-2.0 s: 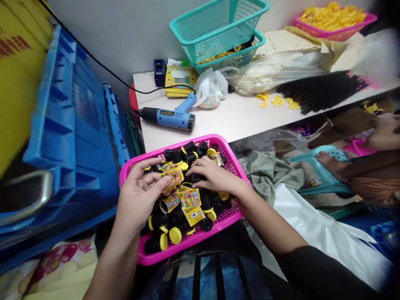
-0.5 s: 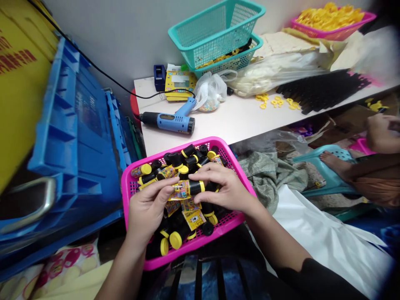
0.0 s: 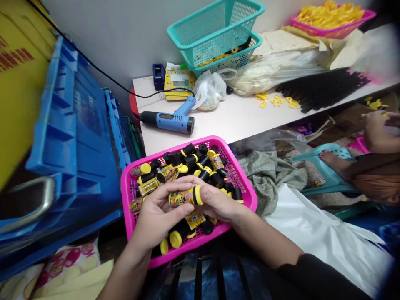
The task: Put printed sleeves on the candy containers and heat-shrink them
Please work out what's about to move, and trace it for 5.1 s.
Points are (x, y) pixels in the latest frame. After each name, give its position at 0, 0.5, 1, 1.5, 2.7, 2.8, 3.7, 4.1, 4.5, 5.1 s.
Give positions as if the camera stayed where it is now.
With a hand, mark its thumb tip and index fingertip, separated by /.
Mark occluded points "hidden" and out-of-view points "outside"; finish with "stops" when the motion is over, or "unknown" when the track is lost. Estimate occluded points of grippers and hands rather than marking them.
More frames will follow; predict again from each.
black candy container with yellow cap: hidden hidden hidden (205, 194) (208, 204) (209, 195) (194, 189) (188, 201) (186, 205) (228, 178)
yellow printed sleeve: hidden hidden hidden (170, 205) (179, 189) (176, 193) (180, 193) (180, 202) (182, 206) (228, 178)
left hand: (195, 203)/(191, 189) (197, 205)/(195, 190) (199, 193)/(196, 182) (170, 186)/(175, 180) (178, 189)/(175, 185) (182, 192)/(175, 182) (180, 193)/(180, 183) (191, 211)/(188, 196) (196, 211)/(192, 199) (175, 197)/(181, 191)
right hand: (201, 190)/(174, 185) (201, 195)/(182, 188) (197, 188)/(182, 179) (192, 197)/(197, 194) (206, 212)/(207, 202) (206, 206)/(207, 192) (190, 201)/(191, 181) (198, 197)/(182, 182) (196, 204)/(183, 187) (222, 184)/(223, 179)

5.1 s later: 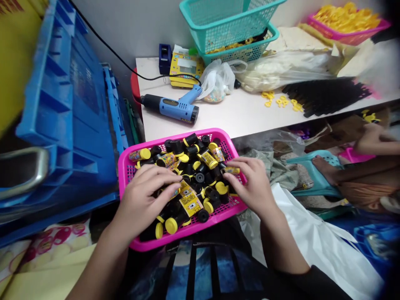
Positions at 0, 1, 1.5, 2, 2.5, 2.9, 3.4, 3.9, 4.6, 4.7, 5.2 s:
black candy container with yellow cap: hidden hidden (195, 205) (195, 206) (216, 171) (205, 177) (192, 182) (192, 186) hidden hidden hidden
yellow printed sleeve: (186, 191) (196, 183) (197, 173) (178, 163) (182, 176) (187, 180) (185, 183) (186, 187) hidden hidden hidden
yellow printed sleeve: (191, 204) (191, 204) (191, 204) (191, 204) (191, 204) (191, 204) (191, 204) (191, 204) (191, 204) (187, 189) (193, 188)
left hand: (177, 184)/(184, 178) (203, 193)/(195, 159) (197, 183)/(189, 150) (171, 165)/(168, 161) (174, 175)/(174, 171) (182, 177)/(183, 171) (195, 189)/(191, 174) (199, 190)/(197, 177) (171, 171)/(170, 157) (170, 172)/(171, 160) (192, 185)/(188, 165)
right hand: (224, 175)/(224, 171) (198, 183)/(197, 161) (192, 177)/(193, 157) (187, 216)/(196, 195) (223, 175)/(221, 163) (209, 177)/(207, 168) (200, 189)/(196, 173) (199, 180)/(188, 175) (190, 176)/(201, 180) (187, 193)/(197, 193) (207, 192)/(201, 193)

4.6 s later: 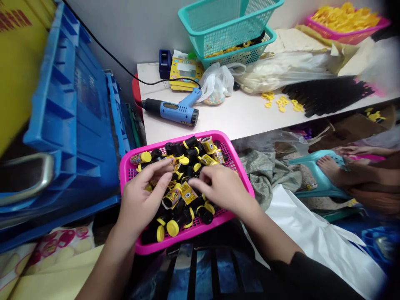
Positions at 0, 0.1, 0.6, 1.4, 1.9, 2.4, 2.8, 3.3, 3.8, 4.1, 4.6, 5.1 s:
black candy container with yellow cap: hidden hidden hidden (210, 195) (212, 180) (218, 188) (216, 180) (211, 171) (217, 170) (209, 175) (196, 181) (189, 191)
yellow printed sleeve: (189, 193) (187, 193) (193, 191) (172, 166) (183, 181) (185, 182) (182, 181) (182, 181) (183, 182) (185, 183) (186, 183) (186, 192)
left hand: (170, 174)/(170, 160) (170, 175)/(170, 163) (192, 188)/(187, 168) (163, 165)/(158, 163) (180, 177)/(179, 175) (183, 179)/(181, 177) (180, 178)/(177, 176) (180, 177)/(180, 175) (180, 179)/(178, 176) (183, 180)/(182, 177) (187, 181)/(188, 173) (198, 195)/(197, 182)
right hand: (190, 179)/(201, 183) (188, 195)/(198, 196) (207, 194)/(200, 196) (203, 200)/(210, 192) (221, 173)/(206, 159) (219, 164)/(210, 177) (219, 158)/(212, 170) (206, 179)/(213, 165) (220, 174)/(222, 159) (212, 178)/(213, 164) (195, 192)/(200, 174) (198, 187)/(188, 180)

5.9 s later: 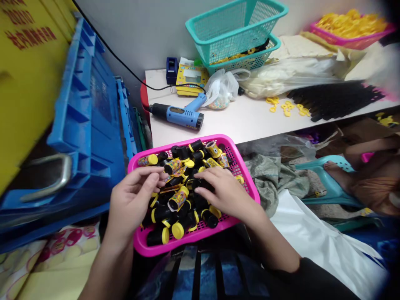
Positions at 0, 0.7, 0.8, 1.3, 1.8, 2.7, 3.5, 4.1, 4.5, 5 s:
yellow printed sleeve: (170, 189) (190, 182) (191, 182) (185, 175) (171, 180) (178, 180) hidden hidden hidden hidden
black candy container with yellow cap: hidden hidden hidden hidden (195, 187) (203, 186) (198, 187) (160, 170) (152, 185) (165, 187)
yellow printed sleeve: hidden hidden hidden hidden hidden hidden hidden (193, 215) (188, 213) (189, 176)
left hand: (158, 171)/(160, 169) (189, 182)/(181, 166) (189, 183)/(179, 164) (194, 180)/(184, 159) (164, 170)/(160, 171) (169, 171)/(165, 171) (186, 168)/(171, 150) (156, 164)/(160, 153) (162, 184)/(161, 164) (186, 183)/(176, 173)
right hand: (197, 187)/(195, 177) (212, 178)/(201, 174) (211, 171)/(196, 169) (190, 171)/(196, 179) (193, 192)/(189, 185) (200, 195)/(204, 163) (195, 197)/(201, 169) (193, 190)/(189, 185) (186, 216)/(184, 209) (195, 171)/(201, 179)

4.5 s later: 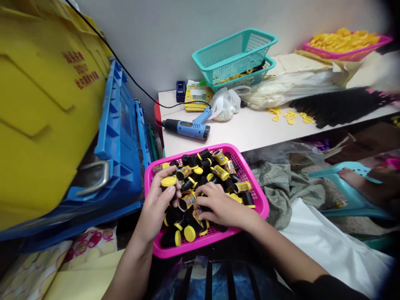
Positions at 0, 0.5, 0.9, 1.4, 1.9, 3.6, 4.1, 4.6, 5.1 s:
black candy container with yellow cap: (169, 186) (179, 188) (180, 181) (181, 179) (184, 180) hidden (182, 179) (177, 179) (232, 167)
yellow printed sleeve: (199, 215) (200, 177) (200, 175) (201, 174) hidden hidden hidden hidden (169, 181)
left hand: (177, 184)/(176, 169) (197, 183)/(188, 176) (199, 176)/(191, 168) (197, 173)/(191, 168) (199, 181)/(196, 165) unknown
right hand: (197, 218)/(195, 212) (204, 173)/(209, 181) (208, 173)/(214, 169) (206, 175)/(205, 183) (208, 180)/(196, 179) unknown

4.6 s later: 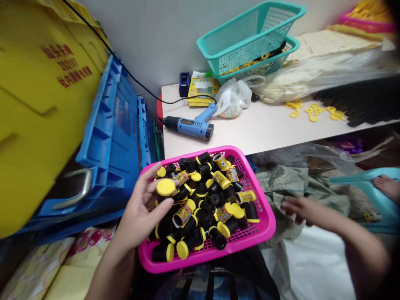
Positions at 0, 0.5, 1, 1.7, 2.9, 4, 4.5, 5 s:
black candy container with yellow cap: (166, 191) (232, 179) (224, 196) (211, 200) (209, 186) (205, 197) (203, 198) (201, 200)
yellow printed sleeve: hidden (158, 192) (178, 196) (186, 196) (187, 199) stops
left hand: (174, 196)/(162, 165) (165, 199)/(170, 188) (171, 198)/(172, 196) (178, 208)/(185, 215) (180, 194)/(183, 191) (182, 196)/(185, 194) stops
right hand: (276, 189)/(280, 196) (228, 178)/(223, 176) (220, 186)/(215, 187) (192, 195)/(192, 200) (216, 190)/(214, 176) (204, 185)/(200, 187) (202, 185)/(198, 189) (200, 188)/(201, 193)

